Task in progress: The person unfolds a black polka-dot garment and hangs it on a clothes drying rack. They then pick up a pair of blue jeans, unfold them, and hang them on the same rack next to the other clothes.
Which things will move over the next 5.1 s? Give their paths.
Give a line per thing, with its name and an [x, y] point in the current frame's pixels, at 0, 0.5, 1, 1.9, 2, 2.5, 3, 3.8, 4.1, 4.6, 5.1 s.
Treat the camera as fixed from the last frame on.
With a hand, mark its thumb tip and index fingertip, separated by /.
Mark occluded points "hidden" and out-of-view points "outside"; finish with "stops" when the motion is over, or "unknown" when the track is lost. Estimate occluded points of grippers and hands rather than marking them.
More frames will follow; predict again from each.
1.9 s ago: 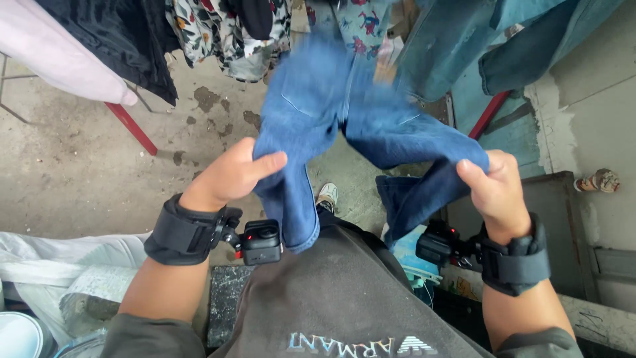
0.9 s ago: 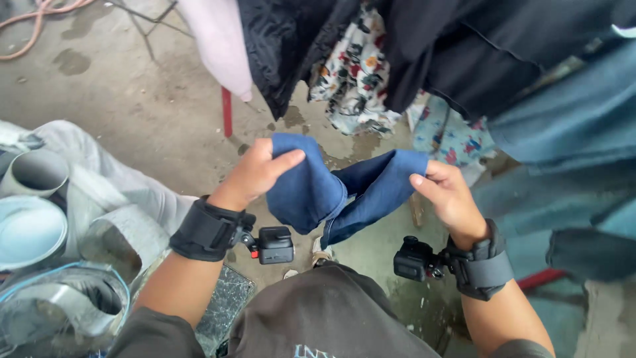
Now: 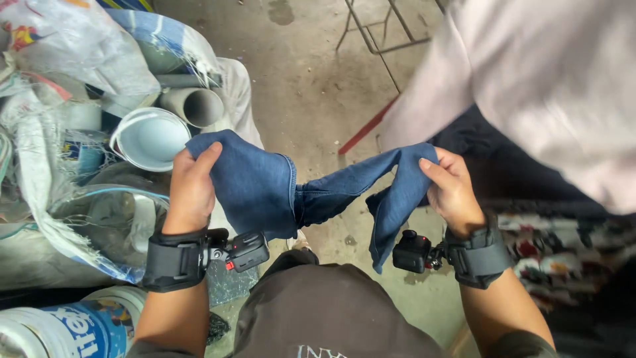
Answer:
blue jeans: [310, 197] [269, 66] outside outside outside outside outside outside outside outside outside
left hand: [218, 149]/[226, 144] [193, 50]/[201, 43] outside outside outside outside outside outside outside outside outside
right hand: [422, 162]/[409, 159] [352, 28]/[342, 24] outside outside outside outside outside outside outside outside outside

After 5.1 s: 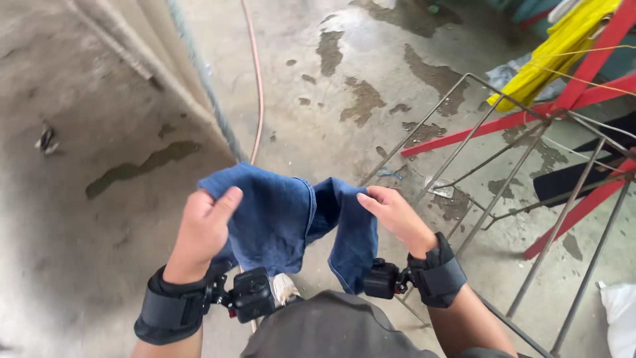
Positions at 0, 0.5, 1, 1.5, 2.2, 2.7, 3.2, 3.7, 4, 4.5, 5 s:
blue jeans: [298, 214] [302, 81] outside outside outside outside outside outside outside outside outside
left hand: [237, 189]/[249, 176] [318, 116]/[324, 82] [343, 12]/[346, 10] outside outside outside outside outside outside outside outside
right hand: [359, 199]/[355, 201] [295, 115]/[302, 85] [345, 5]/outside outside outside outside outside outside outside outside outside

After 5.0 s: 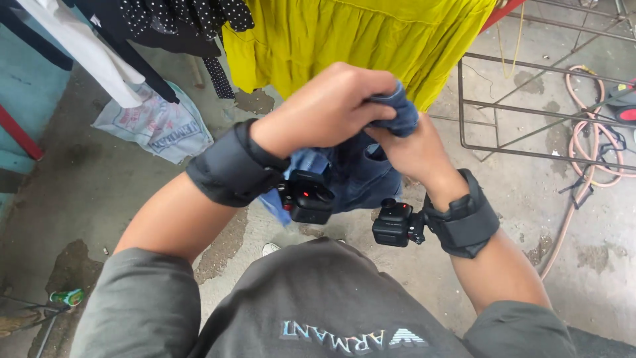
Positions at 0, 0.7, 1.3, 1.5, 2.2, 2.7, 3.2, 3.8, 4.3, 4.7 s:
blue jeans: [356, 169] [363, 129] [421, 106] [409, 83] [436, 24] outside outside outside outside outside
left hand: [392, 121]/[391, 103] [289, 191]/[275, 122] [293, 94]/[297, 86] [254, 23]/[243, 29] outside unknown
right hand: [367, 131]/[369, 113] [410, 52]/[411, 38] [541, 17]/outside [554, 23]/[561, 7] [609, 1]/outside unknown

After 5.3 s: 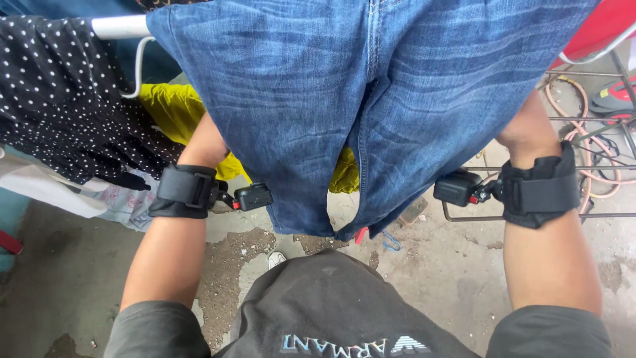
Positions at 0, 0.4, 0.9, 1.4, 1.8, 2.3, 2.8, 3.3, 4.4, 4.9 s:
blue jeans: [358, 99] [363, 92] [361, 92] [359, 105] [352, 106] [352, 100] [346, 104] [334, 89] [335, 82] [320, 70]
left hand: [248, 107]/[253, 91] [257, 116]/[253, 95] [264, 123]/[262, 106] [263, 130]/[262, 113] [264, 131]/[260, 110] [265, 135]/[261, 113] [263, 147]/[259, 130] [190, 117]/[208, 114] outside/[132, 17] [184, 36]/[119, 9]
right hand: [471, 87]/[478, 61] [451, 108]/[475, 75] [448, 104]/[456, 79] [442, 111]/[457, 89] [431, 123]/[452, 97] [427, 128]/[444, 104] [417, 133]/[425, 114] [456, 114]/[455, 107] unknown

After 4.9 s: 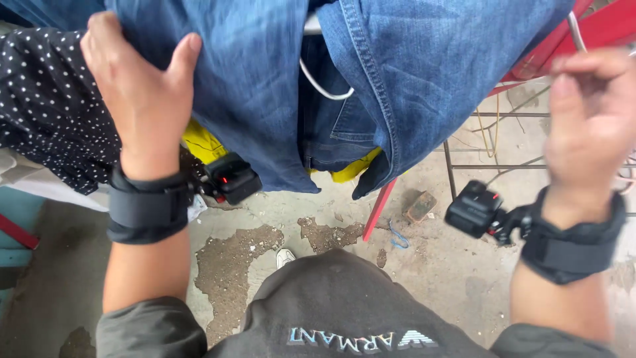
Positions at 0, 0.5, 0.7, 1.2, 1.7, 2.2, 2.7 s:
blue jeans: [333, 80] [339, 88] [338, 93] [332, 92] [328, 105] [331, 111] [323, 130]
left hand: [194, 48]/[129, 23] [297, 137]/[285, 127] [225, 126]/[216, 128] [212, 135]/[214, 122] [118, 79]/[133, 66] [210, 131]/[208, 119] [254, 214]/[246, 205]
right hand: [544, 94]/[556, 88] [456, 135]/[459, 120] [477, 104]/[465, 85] [409, 126]/[412, 105] [416, 143]/[420, 125] [404, 155]/[411, 134] [450, 222]/[444, 217]

